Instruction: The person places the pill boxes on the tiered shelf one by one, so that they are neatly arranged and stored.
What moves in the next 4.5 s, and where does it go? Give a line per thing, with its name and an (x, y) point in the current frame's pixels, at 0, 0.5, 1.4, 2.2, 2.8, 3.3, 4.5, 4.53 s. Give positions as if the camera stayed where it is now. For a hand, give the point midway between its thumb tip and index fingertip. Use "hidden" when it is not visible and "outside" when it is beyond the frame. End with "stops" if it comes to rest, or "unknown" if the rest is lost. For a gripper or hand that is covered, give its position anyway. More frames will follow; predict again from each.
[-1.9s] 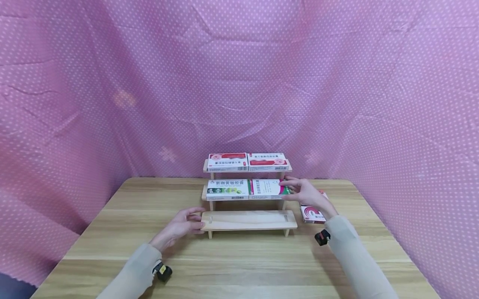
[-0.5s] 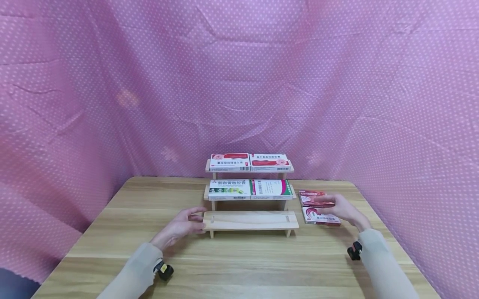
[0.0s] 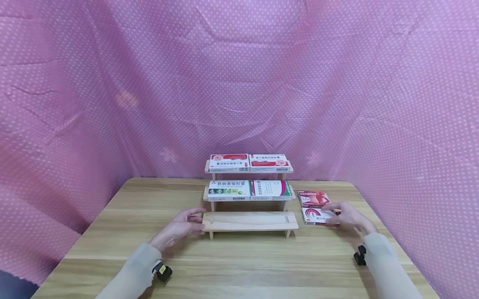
white pill box with red arcs: (320, 216) (319, 217) (311, 216) (288, 218) (271, 219) (261, 220) (233, 221) (232, 220)
right hand: (320, 217) (322, 221) (317, 218) (296, 221) (277, 222) (266, 223) (238, 224) (237, 224)

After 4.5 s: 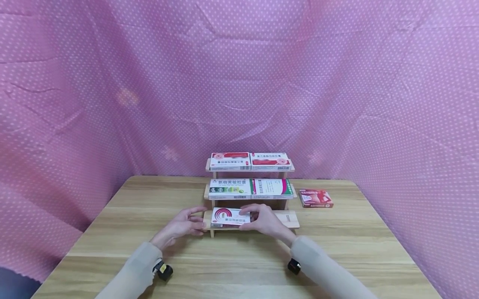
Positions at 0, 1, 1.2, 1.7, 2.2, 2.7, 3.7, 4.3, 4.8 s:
right hand: (236, 220) (233, 220) (234, 220) (238, 218) (256, 217) (279, 214) (310, 203) stops

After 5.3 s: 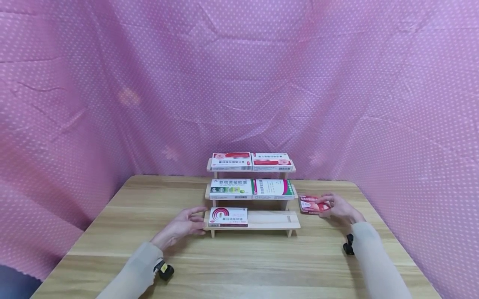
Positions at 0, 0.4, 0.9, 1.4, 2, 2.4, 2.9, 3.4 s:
red pill box: (317, 204) (316, 207) (317, 209) (311, 213) (298, 219) (282, 216) (276, 217) (272, 218)
right hand: (314, 209) (314, 210) (317, 212) (313, 216) (301, 221) (286, 219) (279, 220) (275, 220)

